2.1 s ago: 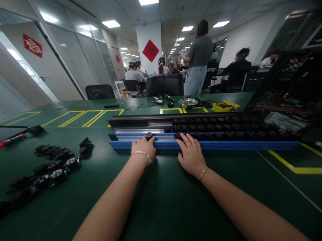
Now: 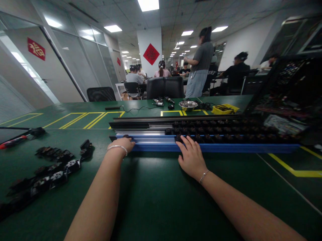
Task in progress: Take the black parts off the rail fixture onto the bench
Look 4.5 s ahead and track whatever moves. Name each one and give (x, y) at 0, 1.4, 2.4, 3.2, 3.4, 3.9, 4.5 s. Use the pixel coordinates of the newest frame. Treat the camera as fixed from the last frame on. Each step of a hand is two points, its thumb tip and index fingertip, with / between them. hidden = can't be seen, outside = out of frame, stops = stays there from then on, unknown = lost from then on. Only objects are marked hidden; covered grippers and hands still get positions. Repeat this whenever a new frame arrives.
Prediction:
small black plastic part: (127, 137) (118, 138) hidden (94, 149) stops
small black plastic part: (178, 139) (178, 139) (178, 139) (176, 138) (174, 138) (170, 138) (166, 138)
left hand: (134, 142)/(131, 139) (127, 139)/(123, 139) unknown
right hand: (182, 154)/(176, 143) (181, 154)/(176, 142) (181, 154)/(177, 143) (179, 157)/(174, 144) (178, 157)/(174, 145) (177, 159)/(170, 152) (179, 157)/(175, 152)

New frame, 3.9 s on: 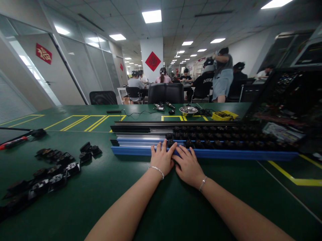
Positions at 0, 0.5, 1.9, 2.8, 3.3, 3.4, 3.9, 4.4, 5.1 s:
small black plastic part: (171, 143) (167, 143) (151, 142) (141, 143) (137, 143) (136, 143) (134, 143) (132, 143) (125, 143)
left hand: (172, 160)/(176, 143) (169, 158)/(172, 144) (153, 155)/(155, 145) (143, 155)/(145, 145) (139, 154)/(141, 145) (138, 154)/(140, 145) (137, 153)/(137, 144) (139, 152)/(137, 143) (130, 146)/(130, 142)

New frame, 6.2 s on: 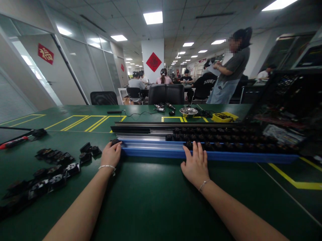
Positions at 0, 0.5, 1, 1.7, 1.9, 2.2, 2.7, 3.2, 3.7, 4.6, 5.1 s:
small black plastic part: (115, 143) (111, 143) (102, 143) (87, 144) stops
small black plastic part: (189, 145) (189, 145) (189, 145) (187, 145) (185, 145) (182, 145) (177, 144) (173, 144) (172, 145) (169, 145) (169, 145)
right hand: (185, 162)/(185, 147) (184, 162)/(184, 146) (185, 162)/(184, 147) (183, 162)/(183, 147) (182, 162)/(181, 148) (182, 162)/(179, 149) (182, 162)/(176, 149) (181, 162)/(175, 149) (183, 159)/(180, 146) (182, 160)/(179, 147) (182, 160)/(179, 149)

